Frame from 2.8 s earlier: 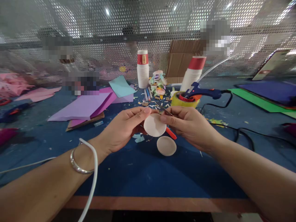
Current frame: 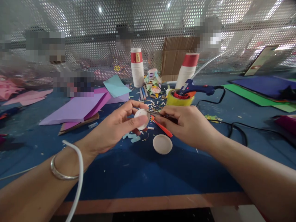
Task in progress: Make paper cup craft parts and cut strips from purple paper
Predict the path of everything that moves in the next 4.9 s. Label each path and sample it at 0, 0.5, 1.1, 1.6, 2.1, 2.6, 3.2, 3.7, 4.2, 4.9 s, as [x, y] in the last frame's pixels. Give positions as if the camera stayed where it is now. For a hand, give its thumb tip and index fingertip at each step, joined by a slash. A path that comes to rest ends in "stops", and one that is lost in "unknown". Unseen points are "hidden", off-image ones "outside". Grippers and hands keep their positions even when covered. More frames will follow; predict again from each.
white paper cup bottom: [142, 118] [141, 124] [137, 113] [142, 114] [141, 113] [143, 116] [142, 115] [140, 113] [140, 114] [144, 132]
red-handled scissors: [161, 115] [160, 119] [158, 116] [158, 116] [158, 117] [158, 117] [158, 120] [157, 119] [158, 114] [160, 121]
left hand: [149, 117]/[147, 110] [144, 129]/[151, 113] [143, 124]/[145, 105] [145, 126]/[148, 103] [143, 125]/[148, 103] [146, 131]/[147, 108] [146, 127]/[145, 107] [145, 125]/[147, 106] [147, 121]/[148, 109] [154, 130]/[150, 133]
right hand: [155, 118]/[166, 127] [153, 122]/[166, 127] [151, 121]/[161, 129] [150, 121]/[160, 132] [149, 123]/[166, 133] [149, 121]/[166, 132] [149, 124]/[164, 134] [150, 123]/[166, 134] [151, 121]/[166, 127] [147, 128]/[155, 130]

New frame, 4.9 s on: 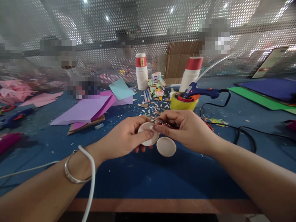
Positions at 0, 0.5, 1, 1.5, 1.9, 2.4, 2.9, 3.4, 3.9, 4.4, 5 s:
white paper cup bottom: [148, 134] [150, 135] [147, 128] [147, 129] [148, 131] [149, 129] [150, 125] [150, 125] [149, 125] [150, 125] [145, 121]
red-handled scissors: [165, 123] [166, 117] [167, 120] [165, 120] [166, 119] [168, 116] [163, 119] [166, 122] [165, 122] [163, 118] [165, 116]
left hand: [159, 132]/[154, 135] [161, 136]/[157, 138] [156, 127]/[150, 128] [158, 131]/[150, 129] [160, 132]/[153, 129] [160, 129]/[150, 126] [158, 124]/[145, 123] [158, 129]/[142, 127] [158, 127]/[143, 126] [158, 125]/[143, 122] [153, 117]/[140, 119]
right hand: [152, 129]/[160, 132] [154, 130]/[165, 131] [153, 128]/[159, 129] [154, 132]/[163, 133] [156, 132]/[164, 133] [158, 125]/[169, 129] [155, 123]/[164, 129] [155, 129]/[170, 132] [156, 127]/[173, 133] [156, 119]/[171, 131] [157, 121]/[171, 128]

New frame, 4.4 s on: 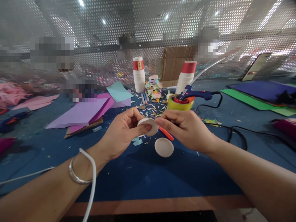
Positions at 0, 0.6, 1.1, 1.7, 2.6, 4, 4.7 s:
white paper cup bottom: [148, 126] [143, 123] [141, 123] [143, 123] [148, 127] [146, 130] [143, 131]
left hand: [156, 126]/[142, 124] [151, 118]/[139, 120] [146, 121]/[137, 121] [151, 121]/[141, 121] [155, 124]/[141, 127] [155, 123]/[145, 123] [152, 125]/[146, 126]

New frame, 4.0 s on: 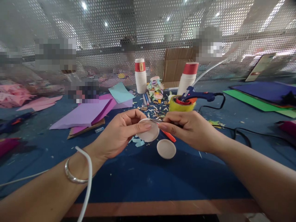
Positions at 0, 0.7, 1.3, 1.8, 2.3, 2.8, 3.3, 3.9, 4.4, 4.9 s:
white paper cup bottom: [148, 131] [145, 132] [142, 130] [149, 140] [150, 144] [148, 139] [149, 139] [146, 127] [147, 135] [148, 138]
red-handled scissors: [163, 122] [163, 123] [167, 115] [167, 124] [167, 128] [168, 128] [171, 124] [166, 115] [163, 122] [162, 121]
left hand: [158, 124]/[148, 124] [155, 126]/[148, 127] [151, 124]/[143, 125] [160, 131]/[153, 131] [162, 136]/[157, 132] [164, 131]/[153, 129] [163, 128]/[153, 128] [149, 118]/[142, 116] [157, 121]/[145, 122] [157, 124]/[145, 125]
right hand: [157, 124]/[171, 134] [156, 126]/[171, 134] [161, 114]/[178, 127] [154, 133]/[162, 132] [158, 136]/[160, 137] [160, 135]/[163, 134] [161, 131]/[166, 131] [157, 121]/[162, 120] [155, 129]/[160, 129] [157, 128]/[163, 132]

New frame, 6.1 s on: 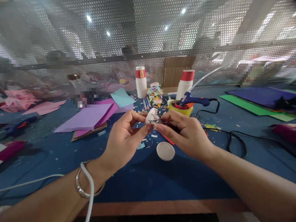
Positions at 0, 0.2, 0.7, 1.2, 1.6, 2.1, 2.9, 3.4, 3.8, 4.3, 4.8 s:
white paper cup bottom: [151, 117] [151, 117] [152, 119] [151, 119] [150, 119] [154, 123] [152, 123] [152, 123] [151, 121] [149, 135] [148, 135]
red-handled scissors: [165, 122] [165, 124] [165, 123] [166, 121] [169, 113] [168, 128] [170, 126] [169, 130] [169, 131] [166, 132] [166, 122]
left hand: [155, 126]/[149, 123] [156, 127]/[149, 125] [155, 129]/[151, 127] [155, 127]/[150, 126] [151, 118]/[144, 119] [149, 123]/[145, 119] [149, 122]/[145, 118] [150, 122]/[146, 117] [147, 121]/[144, 117] [149, 134]/[147, 129] [148, 133]/[146, 129]
right hand: [154, 128]/[163, 129] [155, 129]/[164, 130] [156, 127]/[163, 129] [157, 123]/[163, 129] [161, 116]/[173, 121] [165, 130]/[169, 129] [165, 127]/[170, 130] [164, 130]/[172, 132] [167, 131]/[172, 134] [170, 130]/[173, 133] [168, 124]/[168, 130]

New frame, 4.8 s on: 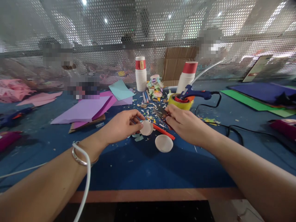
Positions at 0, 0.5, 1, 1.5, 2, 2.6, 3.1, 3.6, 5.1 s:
white paper cup bottom: [146, 128] [143, 110] [142, 108] [150, 119] [152, 119] [150, 119] hidden hidden [147, 116]
white paper cup bottom: [164, 143] [164, 143] [161, 140] [159, 120] [161, 121] [158, 119] [154, 122] [152, 123] [152, 117]
red-handled scissors: [165, 115] [163, 128] [162, 125] [171, 108] [170, 109] [171, 107] [168, 110] [165, 112] [172, 104]
left hand: [146, 126]/[145, 122] [144, 113]/[141, 106] [145, 113]/[139, 106] [157, 125]/[153, 115] [161, 126]/[157, 114] [155, 124]/[160, 117] [160, 123]/[159, 115] [165, 132]/[156, 118] [155, 133]/[154, 109]
right hand: [167, 116]/[167, 123] [162, 134]/[165, 134] [162, 131]/[170, 132] [163, 113]/[175, 116] [164, 114]/[173, 118] [161, 112]/[166, 115] [153, 114]/[164, 120] [152, 116]/[161, 123] [162, 104]/[171, 117]

